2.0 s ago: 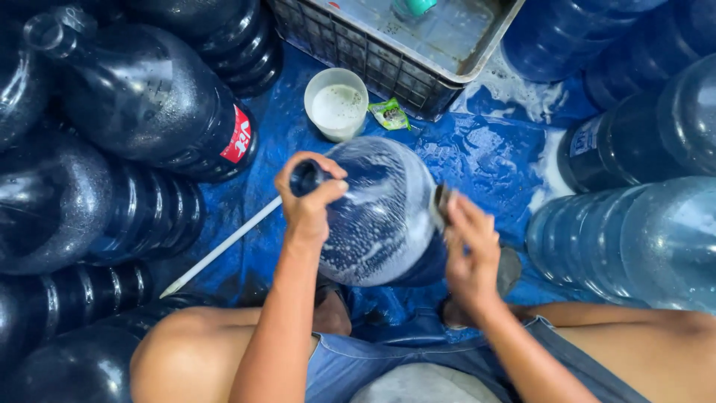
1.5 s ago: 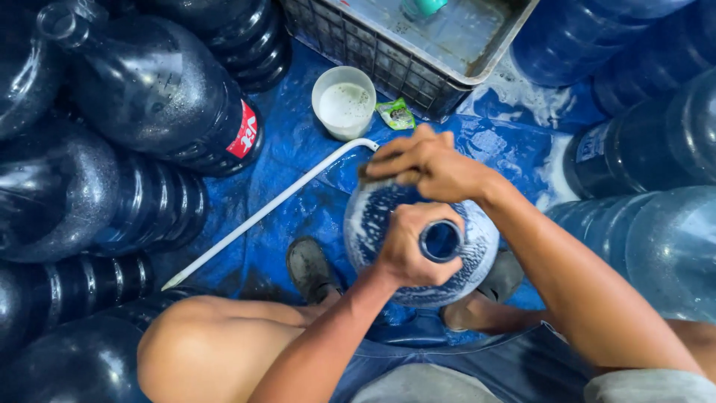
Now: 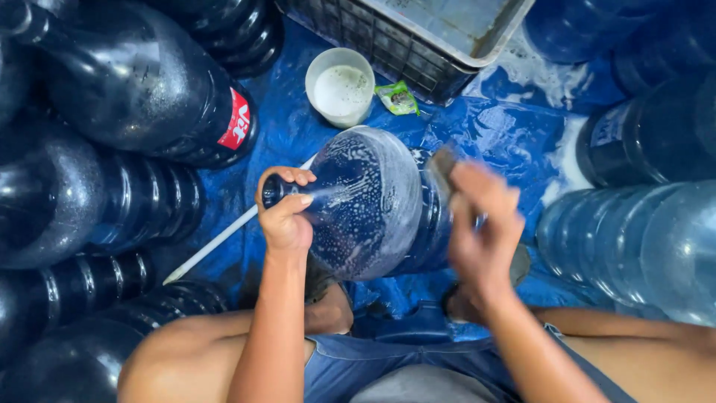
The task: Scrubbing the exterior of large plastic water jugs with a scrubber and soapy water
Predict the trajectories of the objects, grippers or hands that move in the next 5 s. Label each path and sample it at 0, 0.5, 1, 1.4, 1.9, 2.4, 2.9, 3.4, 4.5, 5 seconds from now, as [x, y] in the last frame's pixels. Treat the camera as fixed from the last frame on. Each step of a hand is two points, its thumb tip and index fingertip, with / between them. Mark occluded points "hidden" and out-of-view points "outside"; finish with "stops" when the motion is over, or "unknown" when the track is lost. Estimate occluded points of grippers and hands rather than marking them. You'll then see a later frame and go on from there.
soapy blue water jug: [371, 204] [355, 201] [365, 198] [393, 206] [403, 203] [418, 179] [409, 191] [392, 189] [381, 191] [383, 195]
small scrub brush: [443, 170] [362, 91] hidden hidden hidden hidden [537, 169] [456, 160] [417, 125] [433, 146]
translucent plastic soap cup: [340, 87] [340, 87] [353, 93] [477, 111] [533, 178] stops
left hand: [311, 200]/[289, 183] [316, 213]/[294, 199] [314, 212]/[296, 198] [354, 191]/[336, 176] [362, 176]/[335, 162] [374, 156]/[351, 145] [373, 160]/[357, 146] [355, 152]/[338, 149] [325, 162]/[303, 157] [329, 169]/[304, 158]
right hand: [455, 195]/[452, 175] [360, 102]/[365, 80] [372, 111]/[385, 104] [494, 147]/[501, 140] [532, 208]/[541, 213] [504, 183]/[513, 183] [533, 164]/[558, 160] [461, 184]/[464, 147] [431, 140]/[420, 117] [447, 161]/[435, 132]

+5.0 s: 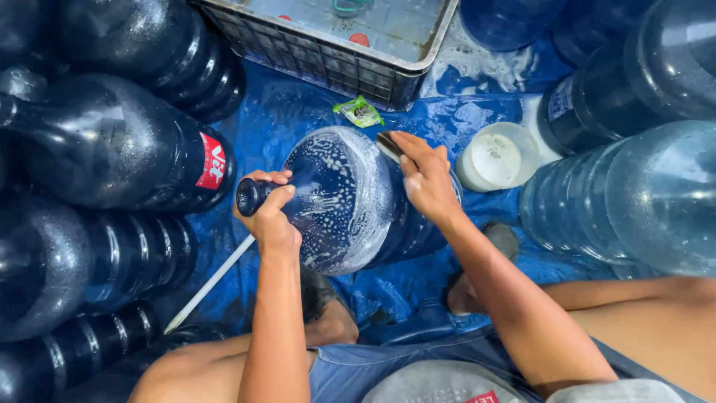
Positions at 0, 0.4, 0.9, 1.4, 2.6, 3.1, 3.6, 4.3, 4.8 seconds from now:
soapy blue water jug: [352, 201] [367, 211] [362, 214] [366, 198] [377, 208] [372, 208] [366, 197] [373, 202] [371, 203]
small scrub brush: [390, 148] [407, 161] [410, 173] [402, 166] [410, 164] [425, 172] [415, 173] [415, 172] [429, 172]
left hand: [296, 187]/[271, 181] [313, 220]/[287, 203] [294, 198]/[271, 201] [311, 204]/[280, 201] [326, 219]/[297, 208] [309, 190]/[290, 199] [310, 208]/[280, 203] [322, 216]/[291, 205] [323, 214]/[293, 203]
right hand: [405, 159]/[390, 135] [419, 180]/[413, 151] [419, 189]/[418, 160] [409, 198]/[404, 158] [424, 190]/[412, 156] [434, 195]/[428, 161] [425, 198]/[425, 160] [428, 194]/[421, 161] [439, 190]/[436, 160]

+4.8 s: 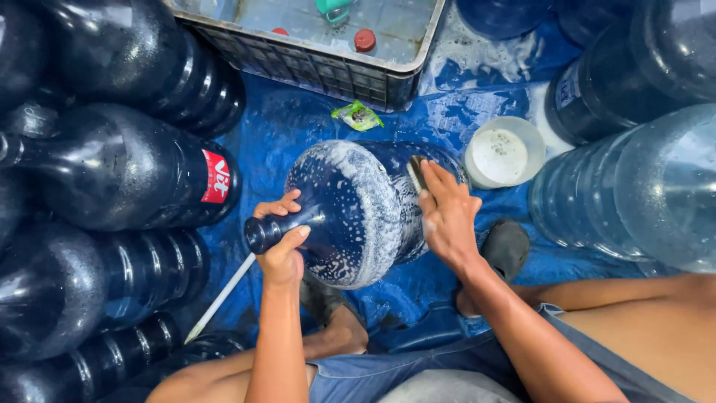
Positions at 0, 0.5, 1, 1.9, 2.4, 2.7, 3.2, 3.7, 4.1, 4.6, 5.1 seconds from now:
soapy blue water jug: [360, 212] [363, 211] [346, 203] [340, 219] [346, 223] [348, 226] [348, 227] [349, 227] [351, 224] [354, 228] [351, 217]
small scrub brush: [417, 176] [501, 134] [427, 133] [382, 162] [386, 194] [381, 176] [363, 186] [366, 163] [405, 213] [380, 211] [388, 183]
left hand: [312, 227]/[282, 218] [310, 221]/[288, 212] [283, 188]/[271, 194] [278, 202]/[260, 207] [275, 208]/[255, 209] [279, 213]/[258, 211] [278, 216]/[257, 214] [281, 216]/[258, 214] [276, 215]/[255, 213] [278, 203]/[251, 212] [287, 217]/[256, 212]
right hand: [428, 194]/[424, 163] [498, 142]/[503, 137] [444, 136]/[442, 118] [398, 174]/[391, 154] [396, 215]/[392, 187] [397, 195]/[387, 170] [367, 204]/[368, 181] [379, 176]/[369, 158] [399, 238]/[407, 207] [381, 242]/[381, 210] [394, 209]/[396, 175]

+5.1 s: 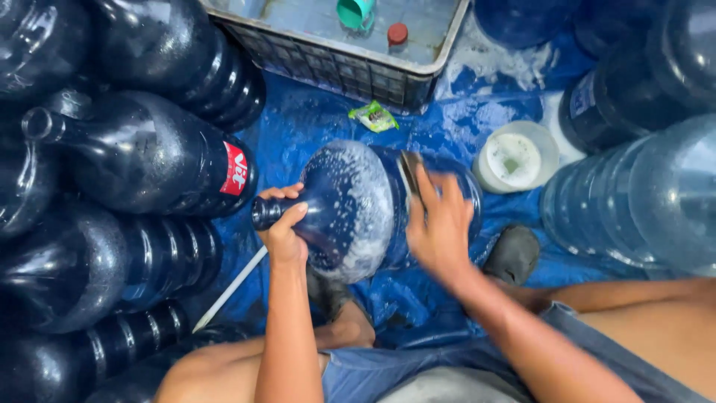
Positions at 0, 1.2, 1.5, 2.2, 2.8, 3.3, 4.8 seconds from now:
soapy blue water jug: [371, 209] [372, 224] [374, 225] [374, 221] [371, 212] [372, 219] [362, 216]
small scrub brush: [411, 176] [411, 241] [401, 167] [400, 241] [395, 236] [397, 153] [408, 168]
left hand: [311, 205]/[281, 199] [301, 211]/[276, 206] [308, 213]/[282, 209] [299, 209]/[276, 212] [295, 202]/[278, 212] [308, 204]/[285, 208] [296, 200]/[275, 209]
right hand: [416, 201]/[419, 169] [415, 276]/[411, 244] [414, 181]/[407, 163] [396, 272]/[402, 235] [386, 262]/[393, 228] [409, 161]/[392, 158] [413, 180]/[410, 167]

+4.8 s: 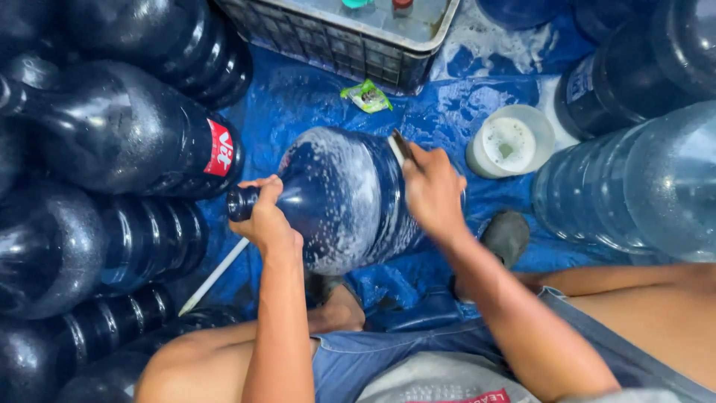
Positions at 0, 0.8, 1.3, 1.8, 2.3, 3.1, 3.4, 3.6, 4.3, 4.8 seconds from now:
soapy blue water jug: [352, 199] [359, 206] [359, 194] [357, 199] [369, 208] [368, 209] [372, 205] [362, 202] [347, 184] [346, 184]
small scrub brush: [401, 150] [378, 149] [394, 131] [420, 180] [416, 157] [410, 160] [487, 122] [508, 147] [415, 142] [412, 136]
left hand: [283, 181]/[260, 191] [288, 185]/[262, 187] [295, 194]/[268, 182] [287, 181]/[266, 187] [312, 187]/[289, 188] [317, 186]/[294, 190] [315, 182]/[292, 187] [290, 184]/[269, 193] [265, 175]/[249, 184] [272, 178]/[256, 185]
right hand: [405, 163]/[402, 149] [384, 170]/[386, 168] [407, 139]/[396, 124] [419, 208]/[427, 176] [425, 170]/[420, 155] [424, 183]/[417, 154] [504, 132]/[494, 121] [507, 153]/[511, 149] [420, 170]/[420, 144] [422, 161]/[422, 134]

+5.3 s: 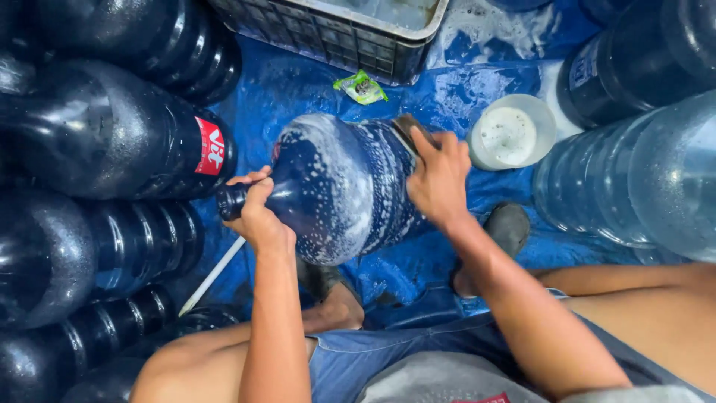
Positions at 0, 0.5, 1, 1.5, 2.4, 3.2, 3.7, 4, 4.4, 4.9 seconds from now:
small scrub brush: [409, 137] [419, 195] [431, 196] [423, 196] [426, 141] [428, 197] [423, 205] [414, 144] [428, 176] [432, 188]
left hand: [272, 180]/[251, 187] [259, 172]/[234, 205] [287, 195]/[257, 191] [248, 170]/[234, 218] [293, 194]/[263, 186] [276, 194]/[241, 194] [248, 177]/[233, 193] [265, 180]/[244, 190] [269, 185]/[246, 194] [273, 187]/[247, 190]
right hand: [421, 162]/[412, 133] [420, 228]/[419, 198] [432, 229]/[435, 195] [428, 228]/[429, 196] [441, 166]/[436, 136] [428, 228]/[433, 196] [426, 239]/[426, 207] [426, 179]/[421, 148] [428, 212]/[426, 179] [430, 222]/[432, 190]

